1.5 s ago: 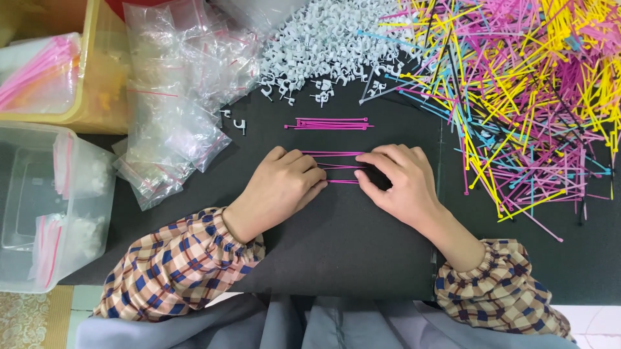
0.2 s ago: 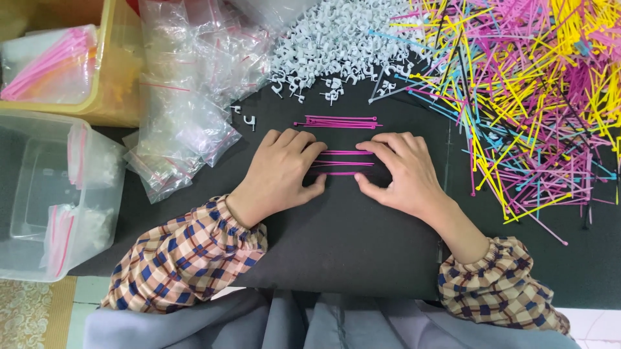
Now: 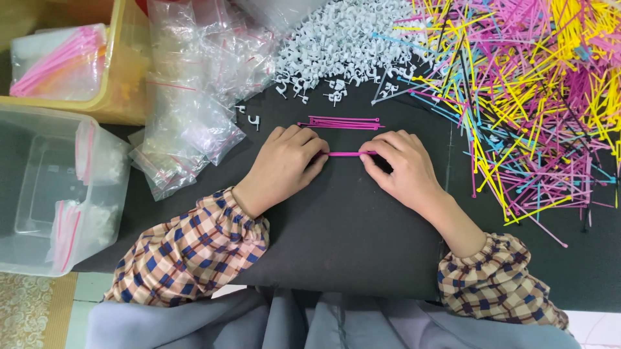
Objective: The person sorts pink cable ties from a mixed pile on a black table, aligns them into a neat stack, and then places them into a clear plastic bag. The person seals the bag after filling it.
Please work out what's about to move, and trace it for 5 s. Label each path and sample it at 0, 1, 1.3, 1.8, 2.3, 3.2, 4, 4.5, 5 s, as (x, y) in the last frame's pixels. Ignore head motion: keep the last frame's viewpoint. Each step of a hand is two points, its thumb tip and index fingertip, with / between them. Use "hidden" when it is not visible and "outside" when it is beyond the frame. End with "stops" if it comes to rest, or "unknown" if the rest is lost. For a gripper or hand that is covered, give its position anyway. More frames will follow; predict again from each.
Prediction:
bundle of pink cable ties: (344, 154) (348, 129) (352, 128) (383, 130) stops
pink cable tie: hidden hidden hidden hidden hidden hidden (532, 88) (403, 148) (365, 149)
left hand: (323, 157)/(324, 147) (331, 130)/(329, 119) (332, 128)/(336, 107) (461, 114)/(472, 94) (475, 75)/(475, 63) (510, 56)/(513, 49) (523, 96)/(518, 87) (395, 149)/(396, 137) (357, 145)/(355, 140)
right hand: (364, 155)/(363, 150) (362, 129)/(357, 120) (359, 133)/(359, 116) (476, 103)/(476, 97) (495, 90)/(511, 77) (593, 92)/(593, 89) (549, 92)/(541, 84) (413, 149)/(414, 143) (381, 148)/(379, 146)

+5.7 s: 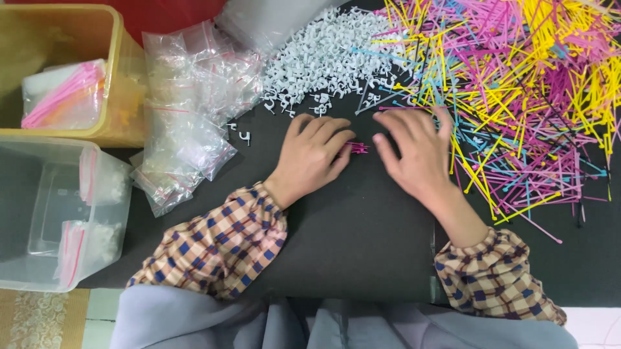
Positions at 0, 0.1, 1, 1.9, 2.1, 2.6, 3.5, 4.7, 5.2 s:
bundle of pink cable ties: (355, 147) (355, 147) (355, 147) (314, 152) (318, 156) (324, 157) (333, 166) (328, 169) (317, 167)
left hand: (351, 142)/(351, 132) (368, 131)/(369, 120) (385, 98)/(383, 92) (309, 161)/(311, 137) (312, 158)/(310, 144) (320, 167)/(318, 145) (320, 169)/(328, 154) (321, 174)/(322, 161) (291, 114)/(289, 93)
right hand: (377, 133)/(375, 112) (397, 120)/(395, 106) (428, 101)/(428, 98) (334, 158)/(335, 141) (340, 157)/(340, 149) (352, 159)/(348, 139) (355, 170)/(337, 140) (347, 168)/(339, 162) (322, 131)/(317, 116)

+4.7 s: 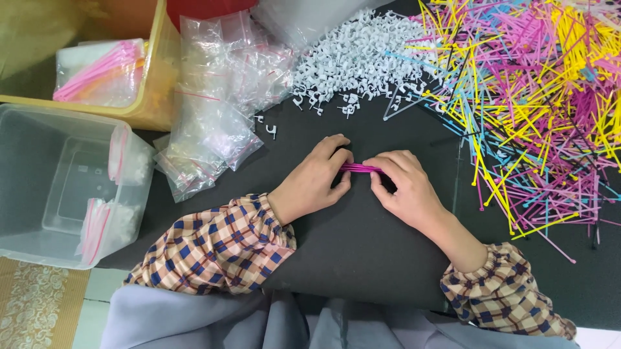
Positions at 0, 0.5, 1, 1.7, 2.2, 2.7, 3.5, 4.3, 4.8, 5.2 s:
bundle of pink cable ties: (357, 168) (345, 162) stops
clear plastic bag: hidden hidden hidden outside (381, 77) (376, 152) (381, 129) (358, 113) (384, 129) (385, 144)
left hand: (347, 172)/(349, 160) (324, 111)/(324, 89) (290, 31)/(286, 23) (295, 11)/(287, 6) (352, 150)/(352, 119) (327, 150)/(337, 158) (313, 113)/(311, 98) (356, 170)/(348, 164) (357, 171)/(360, 165) (348, 165)/(354, 160)
right hand: (373, 169)/(366, 162) (354, 129)/(350, 114) (306, 26)/(302, 6) (300, 12)/(300, 9) (375, 131)/(371, 127) (408, 149)/(400, 115) (430, 121)/(424, 117) (369, 175)/(366, 165) (387, 158)/(382, 156) (400, 163)/(403, 172)

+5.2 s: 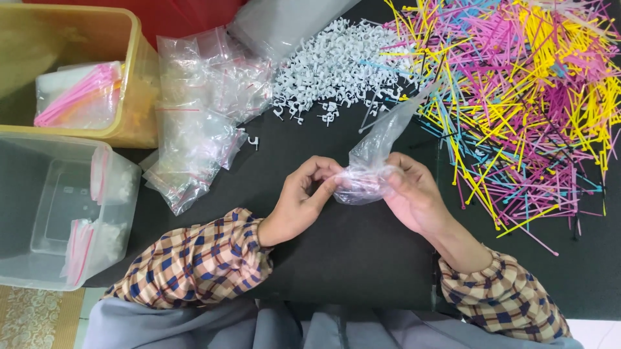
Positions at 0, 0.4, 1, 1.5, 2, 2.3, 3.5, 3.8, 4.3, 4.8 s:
clear plastic bag: (374, 155) (360, 170) (355, 175) (351, 171) (344, 176) (339, 172) (351, 188) (342, 178) (353, 181) (341, 163)
left hand: (339, 178)/(344, 172) (347, 189)/(344, 202) (339, 196)/(343, 184) (343, 201)/(343, 193) (344, 220)/(342, 201) (337, 207)/(333, 195) (312, 156)/(350, 160) (325, 160)/(340, 159) (331, 171)/(340, 176) (320, 152)/(327, 159)
right hand: (389, 174)/(392, 182) (363, 203)/(375, 192) (375, 194)/(370, 185) (371, 175)/(363, 187) (356, 207)/(353, 196) (355, 195)/(348, 188) (389, 173)/(369, 177) (364, 190)/(363, 141) (372, 174)/(379, 159) (398, 161)/(372, 166)

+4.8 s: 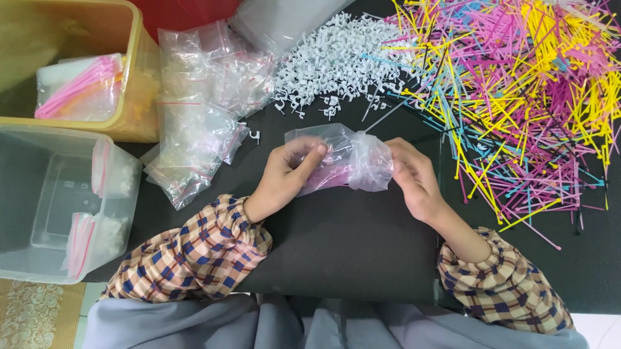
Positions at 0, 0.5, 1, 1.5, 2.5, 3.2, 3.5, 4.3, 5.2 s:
bundle of pink cable ties: (336, 175) (336, 175) (336, 175) (336, 175) (333, 180) (358, 169) (362, 169) (361, 172) (370, 179)
clear plastic bag: (342, 160) (342, 161) (350, 168) (320, 199) (291, 156) (302, 162) (303, 164) (294, 162) (298, 183)
left hand: (320, 149)/(327, 156) (318, 150)/(328, 146) (282, 141)/(319, 143) (330, 164)/(350, 173) (275, 109)/(315, 121) (300, 114)/(331, 134) (305, 127)/(332, 137) (297, 102)/(312, 135) (310, 136)/(339, 162)
right hand: (399, 159)/(373, 163) (385, 176)/(365, 147) (396, 159)/(383, 160) (356, 202)/(343, 192) (350, 183)/(350, 176) (378, 168)/(377, 168) (382, 167)/(383, 164) (391, 159)/(383, 157) (393, 154)/(387, 151)

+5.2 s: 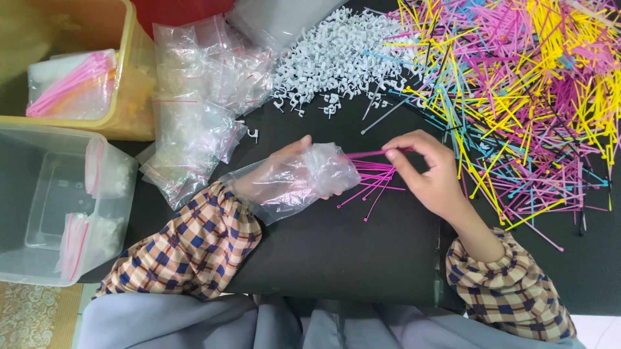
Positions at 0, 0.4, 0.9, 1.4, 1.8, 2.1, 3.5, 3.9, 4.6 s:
bundle of pink cable ties: (372, 173) (372, 173) (372, 173) (372, 173) (355, 171) (363, 168) (354, 168) stops
clear plastic bag: (296, 181) (306, 189) (313, 186) (301, 173) (296, 165) (302, 169) (278, 169) (270, 156) (294, 169)
left hand: (308, 134)/(337, 160) (323, 146)/(342, 175) (304, 155)/(335, 164) (268, 135)/(309, 152) (288, 114)/(310, 131) (303, 115)/(312, 140) (260, 130)/(310, 135) (235, 117)/(289, 116) (284, 123)/(309, 142)
right hand: (392, 152)/(386, 149) (366, 183)/(361, 162) (373, 177)/(370, 143) (394, 160)/(373, 150) (379, 169)/(374, 166) (393, 155)/(390, 154) (361, 176)/(360, 151) (373, 167)/(370, 164) (375, 167)/(376, 162)

